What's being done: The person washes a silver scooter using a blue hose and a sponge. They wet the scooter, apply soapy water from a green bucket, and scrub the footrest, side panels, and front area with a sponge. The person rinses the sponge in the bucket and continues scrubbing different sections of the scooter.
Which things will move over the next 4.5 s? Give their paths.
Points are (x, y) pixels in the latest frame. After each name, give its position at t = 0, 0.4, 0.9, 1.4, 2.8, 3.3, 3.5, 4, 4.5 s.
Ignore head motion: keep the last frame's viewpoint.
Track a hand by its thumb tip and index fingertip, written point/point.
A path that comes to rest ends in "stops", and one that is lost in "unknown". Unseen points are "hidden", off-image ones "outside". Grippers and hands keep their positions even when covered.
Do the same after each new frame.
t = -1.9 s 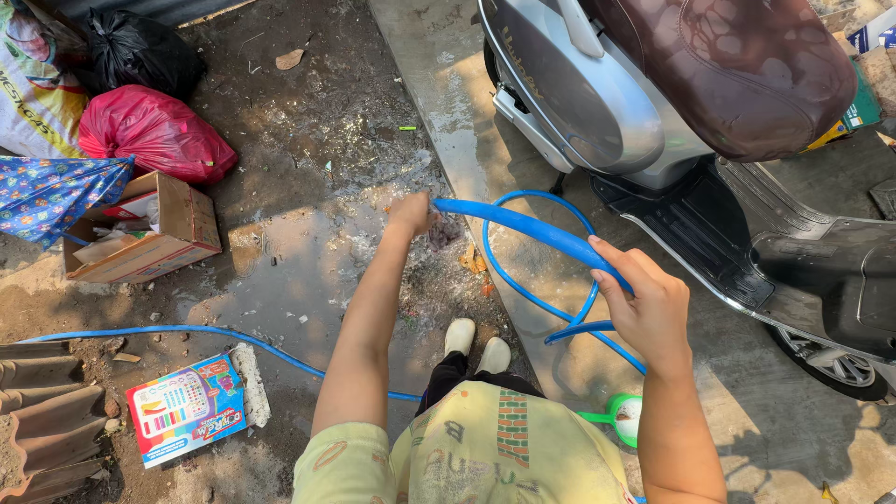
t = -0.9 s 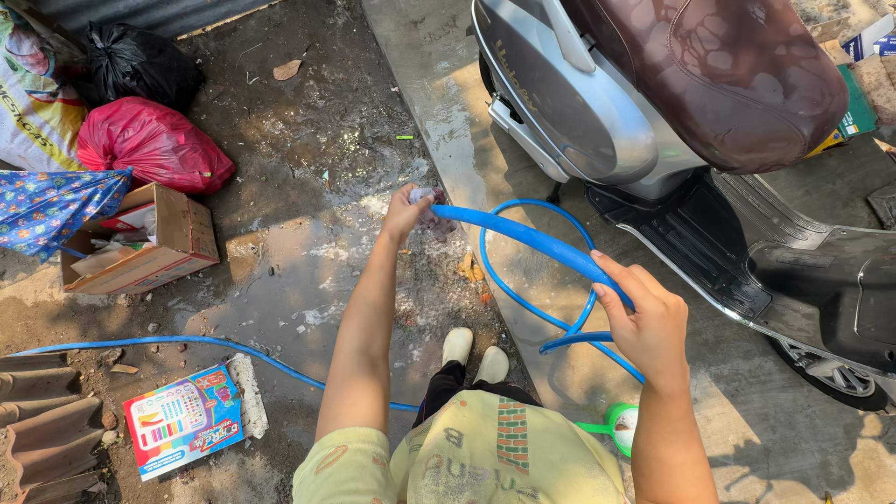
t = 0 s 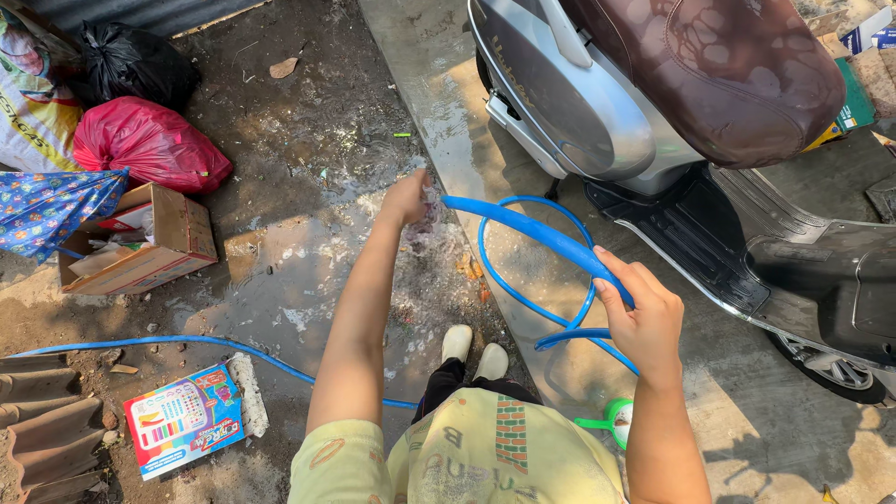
blue hose: (543, 232) (529, 246) (527, 244) (531, 248) (528, 245) (528, 250) (532, 254) (554, 229) (476, 199)
pink and white patterned cloth: (426, 216) (423, 249) (416, 242) (431, 244) (428, 239) (429, 239) (432, 240) (440, 230) (442, 233)
left hand: (421, 208)/(425, 185) (409, 222)/(410, 217) (424, 225)/(421, 220) (427, 230)/(411, 224) (421, 231)/(426, 215) (426, 229)/(423, 217) (428, 228)/(426, 217) (438, 223)/(433, 211) (441, 228)/(434, 220)
right hand: (593, 280)/(598, 252) (581, 287)/(582, 258) (581, 290)/(586, 260) (582, 291)/(583, 262) (579, 290)/(581, 262) (575, 291)/(577, 263) (576, 293)/(576, 266) (596, 269)/(600, 248) (466, 241)/(453, 209)

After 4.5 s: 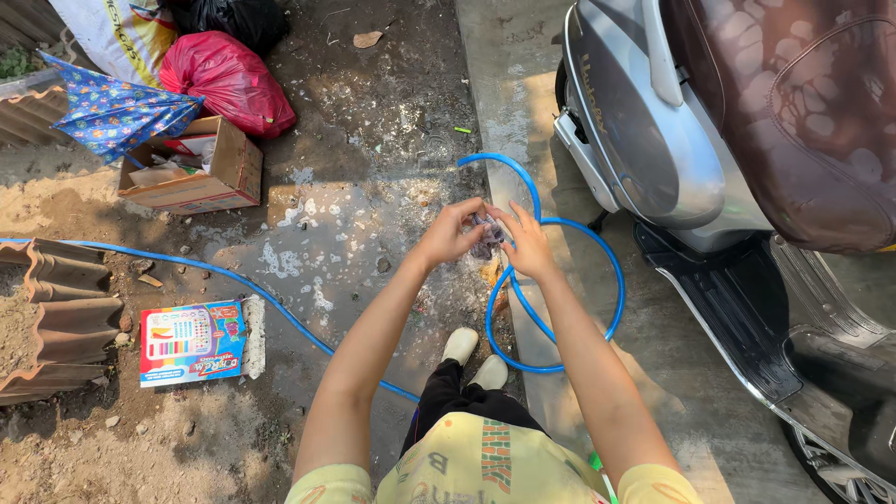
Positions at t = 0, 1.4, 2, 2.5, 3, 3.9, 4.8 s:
pink and white patterned cloth: (486, 232) (308, 247) (264, 235) (211, 138) (145, 138) outside outside
left hand: (487, 226)/(483, 217) (290, 251)/(307, 249) (292, 234)/(291, 237) (209, 144)/(220, 150) (162, 134)/(148, 147) outside outside
right hand: (505, 247)/(502, 212) (310, 219)/(300, 208) (229, 236)/(225, 243) (187, 106)/(182, 136) (99, 139)/(107, 151) outside outside

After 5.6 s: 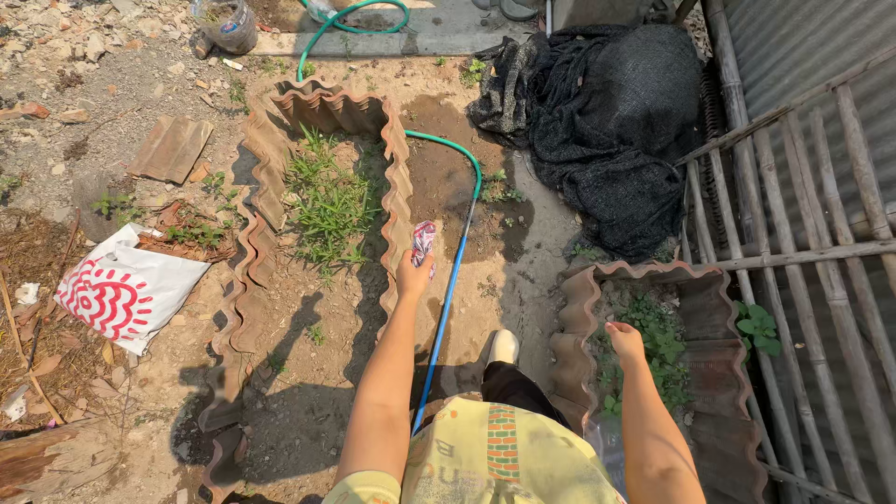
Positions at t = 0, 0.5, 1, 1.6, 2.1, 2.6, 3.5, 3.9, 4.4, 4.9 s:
pink and white patterned cloth: (421, 241) (418, 130) (377, 21) outside outside outside outside outside outside outside
left hand: (433, 251)/(418, 251) (428, 136)/(417, 139) (383, 25)/(373, 30) outside outside outside outside outside outside outside
right hand: (599, 304)/(602, 306) (535, 140)/(537, 142) (469, 20)/(472, 25) outside outside outside outside outside outside outside

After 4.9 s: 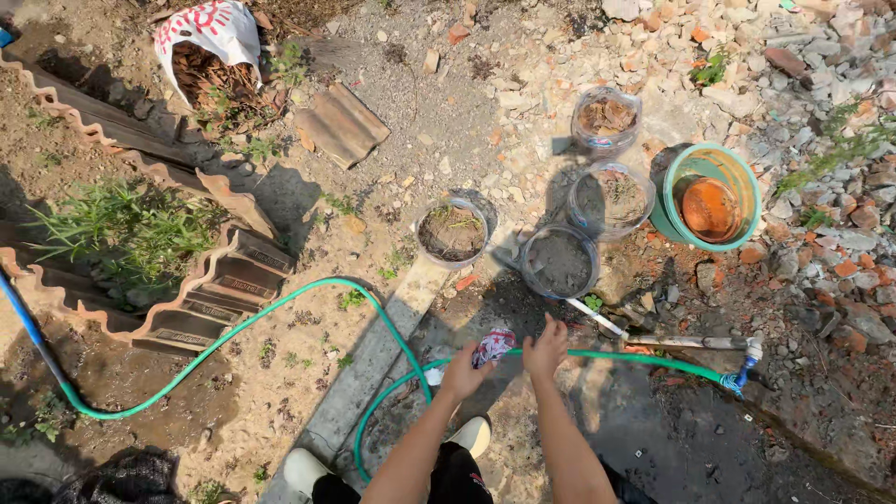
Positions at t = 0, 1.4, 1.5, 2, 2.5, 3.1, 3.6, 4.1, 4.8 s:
pink and white patterned cloth: (493, 346) outside outside outside outside outside outside outside outside
left hand: (493, 364)/(480, 347) outside outside outside outside outside outside outside outside
right hand: (527, 332)/(550, 304) outside outside outside outside outside outside outside outside

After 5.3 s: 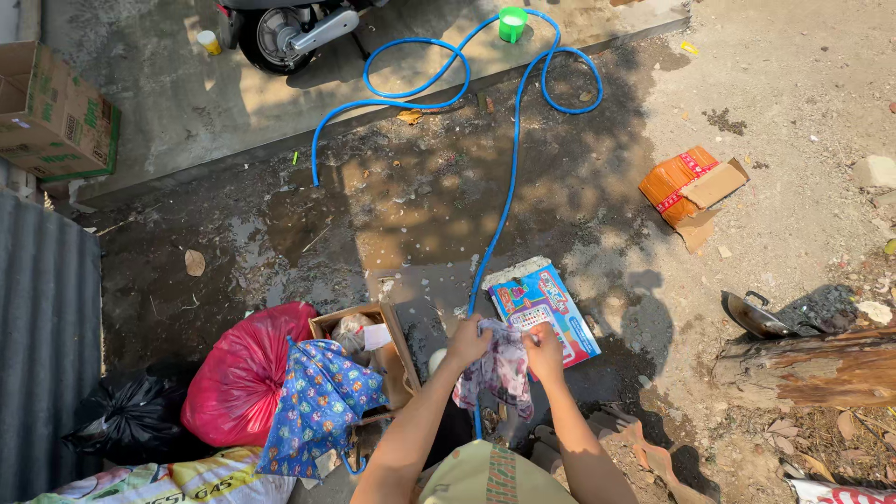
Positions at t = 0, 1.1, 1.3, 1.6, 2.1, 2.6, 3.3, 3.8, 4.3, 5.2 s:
pink and white patterned cloth: (497, 367) (480, 117) (492, 84) (490, 58) (488, 12) outside (480, 21) (470, 24) stops
brown sponge: hidden hidden hidden (510, 20) (510, 20) (510, 20) (510, 20) (507, 32) (510, 32) outside
left hand: (494, 328)/(487, 323) (479, 111)/(478, 103) (485, 81)/(489, 71) (486, 44)/(484, 31) outside outside (476, 17)/(475, 15) (453, 46)/(450, 40) (427, 24)/(423, 16) outside
right hand: (520, 330)/(529, 330) (501, 101)/(500, 95) (498, 71)/(496, 48) (494, 40)/(495, 34) outside outside (486, 3)/(489, 2) (501, 30)/(502, 29) (503, 31)/(509, 29) outside

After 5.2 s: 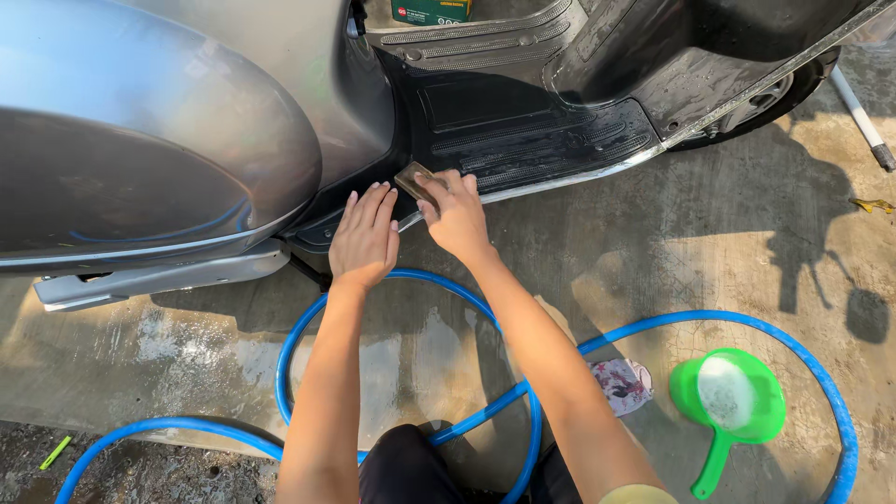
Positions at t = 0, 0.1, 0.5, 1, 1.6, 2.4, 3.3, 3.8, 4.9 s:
brown sponge: (417, 181) (476, 164) (489, 142) (581, 115) (569, 148) (590, 156) (427, 145) (518, 111) (413, 192)
right hand: (427, 207)/(424, 179) (480, 187)/(479, 162) (482, 164)/(490, 139) (575, 133)/(584, 109) (560, 168)/(567, 142) (578, 175)/(594, 149) (433, 170)/(435, 144) (513, 129)/(521, 105) (416, 217)/(416, 188)

